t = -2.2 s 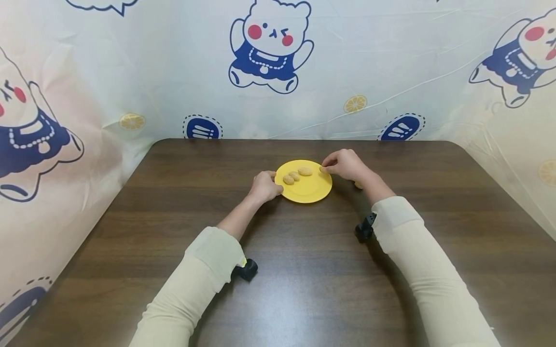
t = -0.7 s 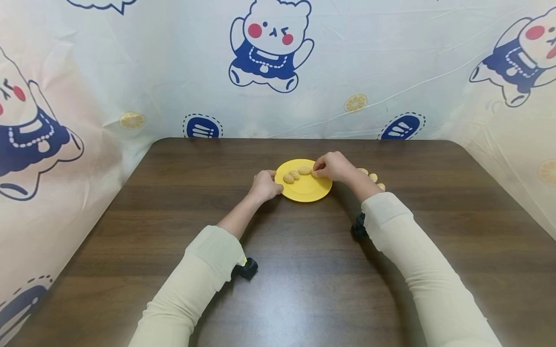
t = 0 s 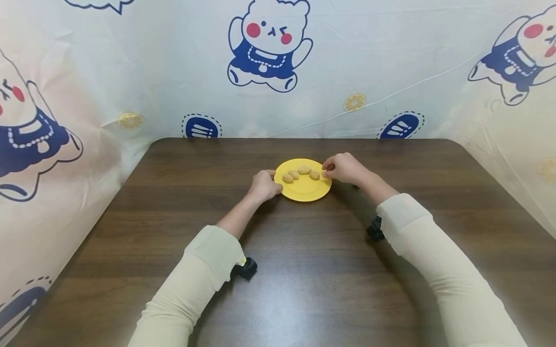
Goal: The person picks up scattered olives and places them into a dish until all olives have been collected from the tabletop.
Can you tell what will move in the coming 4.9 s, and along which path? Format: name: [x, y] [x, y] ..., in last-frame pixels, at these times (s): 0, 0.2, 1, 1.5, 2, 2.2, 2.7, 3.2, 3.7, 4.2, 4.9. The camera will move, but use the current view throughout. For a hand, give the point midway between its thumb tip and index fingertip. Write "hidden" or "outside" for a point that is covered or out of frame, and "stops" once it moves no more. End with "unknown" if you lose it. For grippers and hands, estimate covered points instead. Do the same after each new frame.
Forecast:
tan olive: [380, 186] [380, 186] [380, 186] [380, 186] [378, 189] [378, 189] [378, 190] [378, 188] [372, 184] [363, 181] [343, 178]
right hand: [315, 173] [321, 170] [360, 167] [372, 178] [370, 184] [370, 185] [370, 186] [371, 186] [366, 181] [357, 178] [337, 175]

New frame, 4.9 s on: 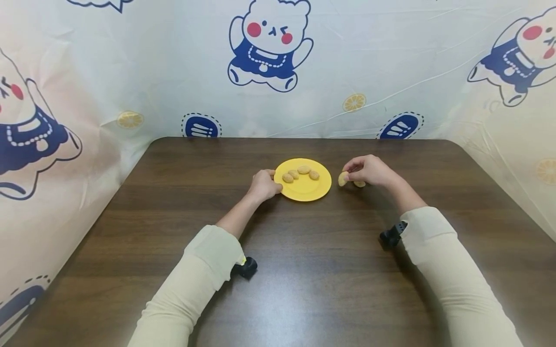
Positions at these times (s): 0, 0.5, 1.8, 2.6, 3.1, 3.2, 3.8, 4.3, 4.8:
tan olive: [343, 178] [328, 177] [295, 180] stops
right hand: [336, 175] [322, 173] [289, 175] [290, 180] [291, 182] [291, 182] [299, 176] [321, 171] [341, 172]

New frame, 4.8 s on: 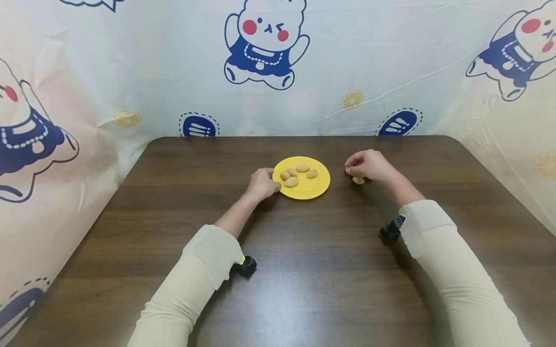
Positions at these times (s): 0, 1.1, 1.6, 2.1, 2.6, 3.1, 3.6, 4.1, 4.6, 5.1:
tan olive: hidden [371, 174] [370, 174] [370, 174] [371, 173] [368, 169] [364, 167] [357, 166] [346, 167] [333, 168]
right hand: [339, 169] [364, 172] [363, 174] [363, 175] [364, 173] [363, 169] [359, 166] [350, 167] [340, 167] [327, 168]

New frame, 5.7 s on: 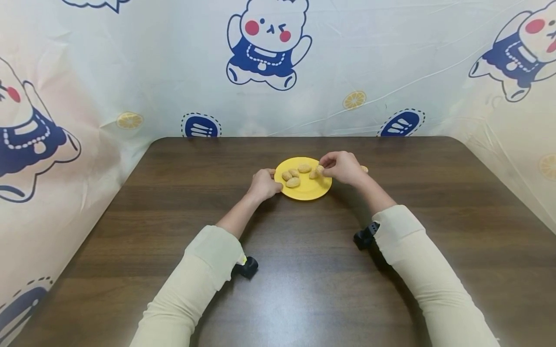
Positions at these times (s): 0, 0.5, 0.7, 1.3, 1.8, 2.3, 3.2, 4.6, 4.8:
tan olive: [320, 170] [309, 172] [306, 173] [301, 176] stops
right hand: [313, 170] [302, 172] [299, 174] [294, 176] [294, 177] [294, 177] [303, 170] [351, 161] [353, 161]

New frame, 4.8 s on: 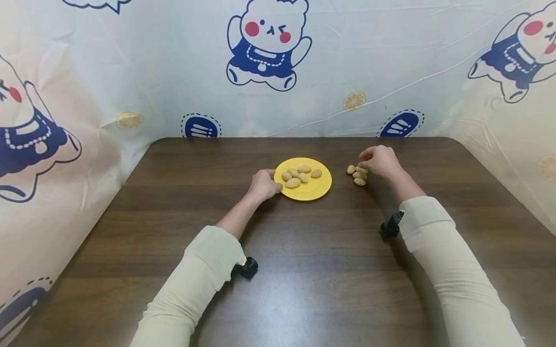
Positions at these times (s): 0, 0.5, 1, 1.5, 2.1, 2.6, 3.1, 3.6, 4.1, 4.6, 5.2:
tan olive: [361, 170] [359, 169] [360, 170] [361, 169] [360, 166] [354, 165] [345, 165] [332, 166] [318, 172] [315, 177] [316, 179]
right hand: [353, 161] [353, 166] [355, 170] [355, 168] [354, 165] [348, 164] [338, 165] [324, 166] [310, 172] [307, 177] [307, 179]

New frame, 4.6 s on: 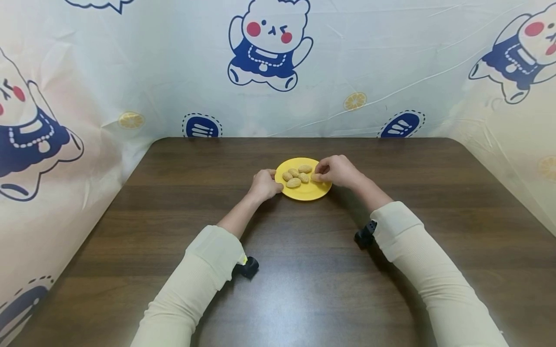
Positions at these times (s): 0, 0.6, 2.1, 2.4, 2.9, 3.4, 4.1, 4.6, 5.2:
right hand: [308, 177] [308, 179] [322, 170] [332, 170] [346, 170] [353, 175] stops

